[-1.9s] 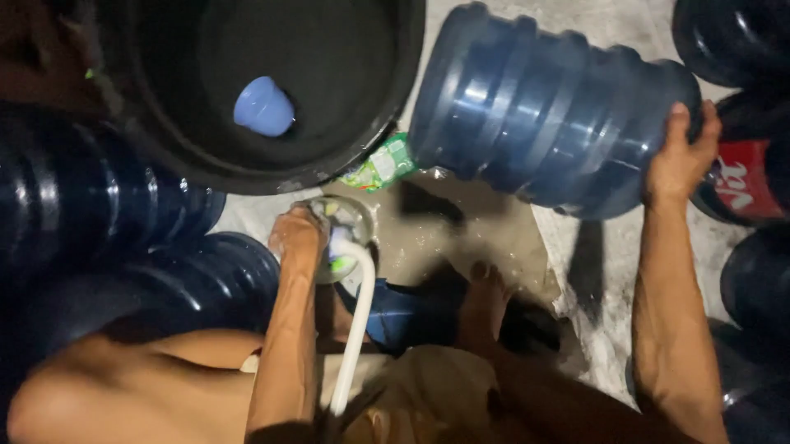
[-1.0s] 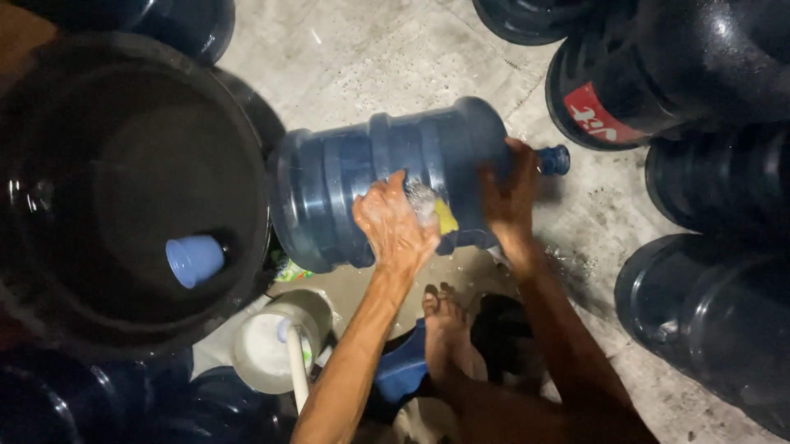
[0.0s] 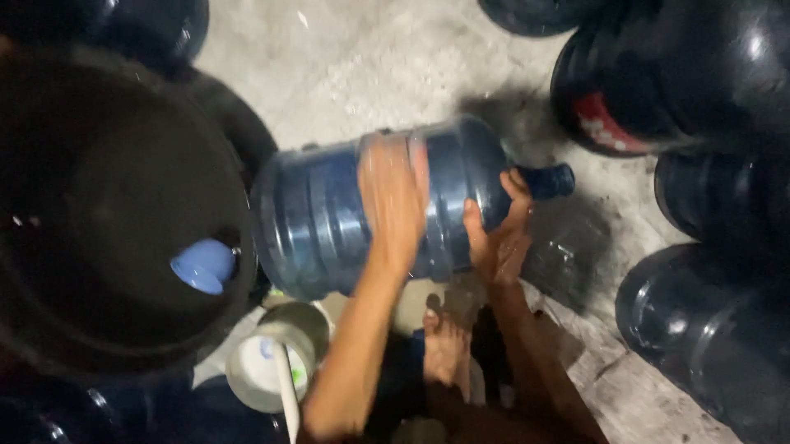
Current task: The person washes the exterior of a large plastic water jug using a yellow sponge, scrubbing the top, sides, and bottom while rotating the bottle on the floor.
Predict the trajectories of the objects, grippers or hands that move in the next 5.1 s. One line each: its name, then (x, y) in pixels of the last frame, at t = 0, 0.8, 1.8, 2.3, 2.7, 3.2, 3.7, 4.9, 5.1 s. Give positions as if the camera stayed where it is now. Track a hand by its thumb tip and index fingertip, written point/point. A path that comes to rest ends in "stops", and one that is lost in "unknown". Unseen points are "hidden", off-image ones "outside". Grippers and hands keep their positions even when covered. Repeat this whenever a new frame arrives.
large translucent blue water jug: (389, 207) (386, 211) (388, 216) (390, 230) (391, 225) (394, 220) (393, 218) (395, 200) (393, 217)
yellow sponge with steel wool: (401, 160) (414, 242) (391, 144) (419, 225) (421, 221) (420, 211) (419, 271) (477, 157) (465, 256)
left hand: (421, 144)/(401, 138) (423, 188)/(413, 171) (403, 131)/(396, 144) (431, 230)/(410, 210) (427, 223)/(418, 211) (421, 219)/(409, 208) (395, 246)/(401, 267) (485, 183)/(483, 173) (480, 238)/(468, 235)
right hand: (468, 203)/(506, 176) (467, 204)/(505, 178) (472, 204)/(511, 180) (469, 257)/(512, 237) (470, 237)/(513, 203) (471, 223)/(511, 191) (495, 213)/(516, 188) (510, 177)/(514, 156) (512, 185)/(514, 160)

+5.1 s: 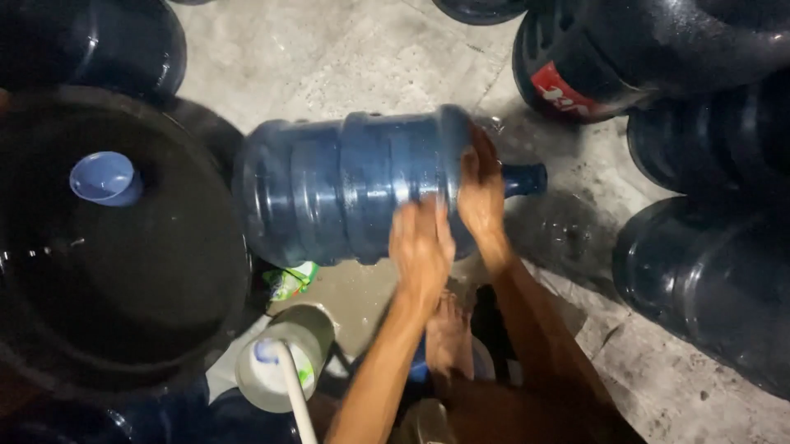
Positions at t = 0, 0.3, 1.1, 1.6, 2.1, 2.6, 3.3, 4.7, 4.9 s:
large translucent blue water jug: (364, 187) (360, 172) (358, 170) (355, 162) (357, 169) (362, 170) (358, 165) (357, 171) (362, 172)
yellow sponge with steel wool: (431, 210) (428, 204) (430, 224) (425, 215) (423, 223) (374, 220) (373, 137) (361, 111) (360, 152)
left hand: (440, 189)/(432, 190) (434, 190)/(428, 196) (440, 220)/(435, 211) (437, 215)/(432, 201) (424, 214)/(424, 204) (381, 223)/(368, 206) (371, 144)/(374, 156) (368, 126)/(365, 116) (367, 144)/(360, 137)
right hand: (469, 139)/(469, 116) (466, 130)/(467, 108) (466, 113)/(462, 96) (463, 105)/(462, 87) (464, 110)/(465, 89) (423, 134)/(467, 91) (414, 141)/(449, 99) (421, 141)/(459, 98) (430, 144)/(462, 104)

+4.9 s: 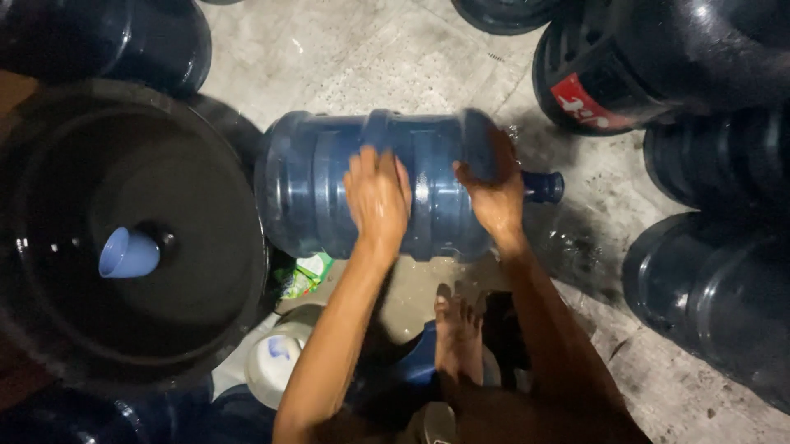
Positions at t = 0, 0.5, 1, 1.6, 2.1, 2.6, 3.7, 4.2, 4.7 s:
large translucent blue water jug: (388, 185) (385, 186) (381, 181) (388, 165) (390, 147) (433, 174) (392, 194) (371, 194) (378, 195)
yellow sponge with steel wool: (388, 165) (442, 134) (405, 266) (303, 347) (293, 358) (284, 369) (301, 136) (336, 232) (340, 297)
left hand: (395, 158)/(388, 151) (446, 128)/(442, 131) (408, 274)/(403, 281) (290, 344)/(293, 343) (306, 347)/(310, 355) (290, 356)/(282, 357) (349, 141)/(310, 124) (376, 200)/(348, 188) (380, 277)/(360, 258)
right hand: (456, 161)/(489, 124) (489, 145)/(489, 123) (483, 124)/(483, 108) (535, 148)/(553, 136) (523, 144)/(509, 138) (586, 114)/(620, 89) (479, 137)/(511, 105) (432, 120)/(460, 95) (446, 125)/(472, 99)

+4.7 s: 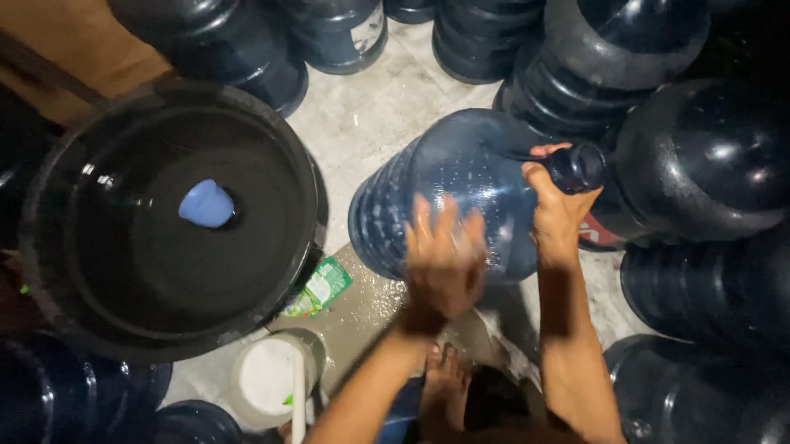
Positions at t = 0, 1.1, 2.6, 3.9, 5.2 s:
large translucent blue water jug: (459, 197) (435, 253) (451, 222) (437, 242) (433, 239)
yellow sponge with steel wool: (447, 234) (392, 224) (435, 147) (365, 210) (447, 152)
left hand: (477, 229)/(479, 204) (405, 214)/(389, 179) (454, 153)/(449, 132) (378, 195)/(356, 174) (476, 159)/(469, 141)
right hand: (525, 160)/(547, 148) (493, 211)/(535, 191) (523, 205)/(545, 190) (468, 203)/(486, 173) (487, 246)/(501, 222)

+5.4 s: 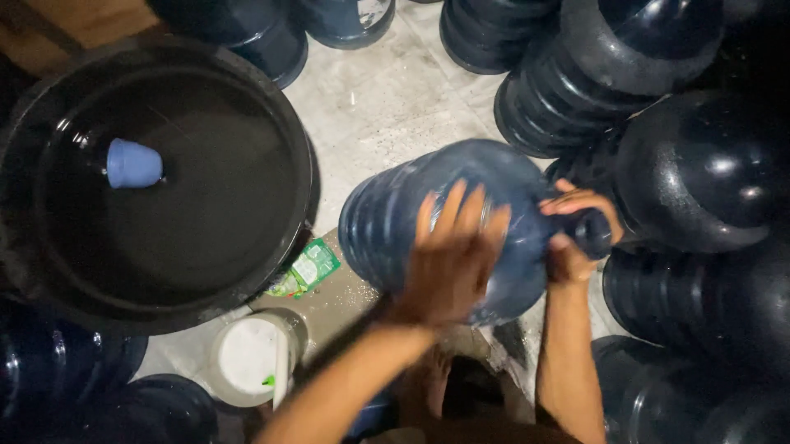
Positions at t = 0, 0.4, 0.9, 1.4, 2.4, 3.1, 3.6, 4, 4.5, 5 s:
large translucent blue water jug: (452, 231) (473, 235) (472, 235) (474, 222) (462, 244) (462, 236) (466, 213) (463, 226) (456, 228) (453, 229)
yellow sponge with steel wool: (457, 222) (459, 186) (476, 196) (451, 272) (262, 333) (413, 247) (396, 186) (390, 198) (373, 237) (378, 229)
left hand: (498, 237)/(509, 208) (473, 181)/(473, 154) (498, 208)/(502, 179) (483, 237)/(472, 207) (262, 330)/(255, 331) (416, 237)/(414, 210) (409, 182)/(402, 170) (376, 198)/(371, 176) (380, 231)/(385, 220) (384, 220)/(383, 225)
right hand: (548, 236)/(556, 214) (600, 244)/(605, 220) (588, 249)/(587, 220) (603, 206)/(606, 184) (624, 228)/(619, 217) (626, 240)/(625, 241) (620, 245)/(613, 247) (612, 256)/(606, 257) (603, 255)/(598, 256) (602, 261)/(593, 262)

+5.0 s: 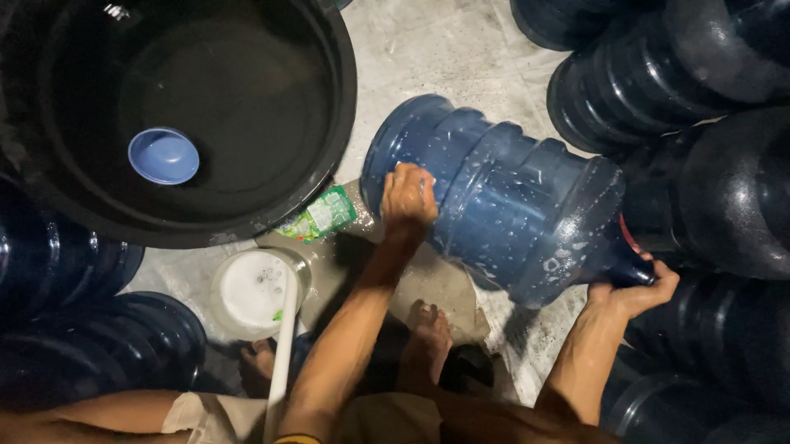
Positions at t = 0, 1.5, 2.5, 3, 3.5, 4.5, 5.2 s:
large translucent blue water jug: (500, 202) (501, 220) (511, 224) stops
yellow sponge with steel wool: (420, 187) (377, 279) stops
left hand: (430, 177)/(427, 183) (373, 248)/(366, 231) (451, 197)/(452, 196) (442, 195)/(447, 202) (439, 204)/(437, 209) (444, 190)/(443, 184) (438, 194)/(438, 193)
right hand: (662, 262)/(650, 262) (608, 297)/(596, 299) (498, 196)/(513, 178) stops

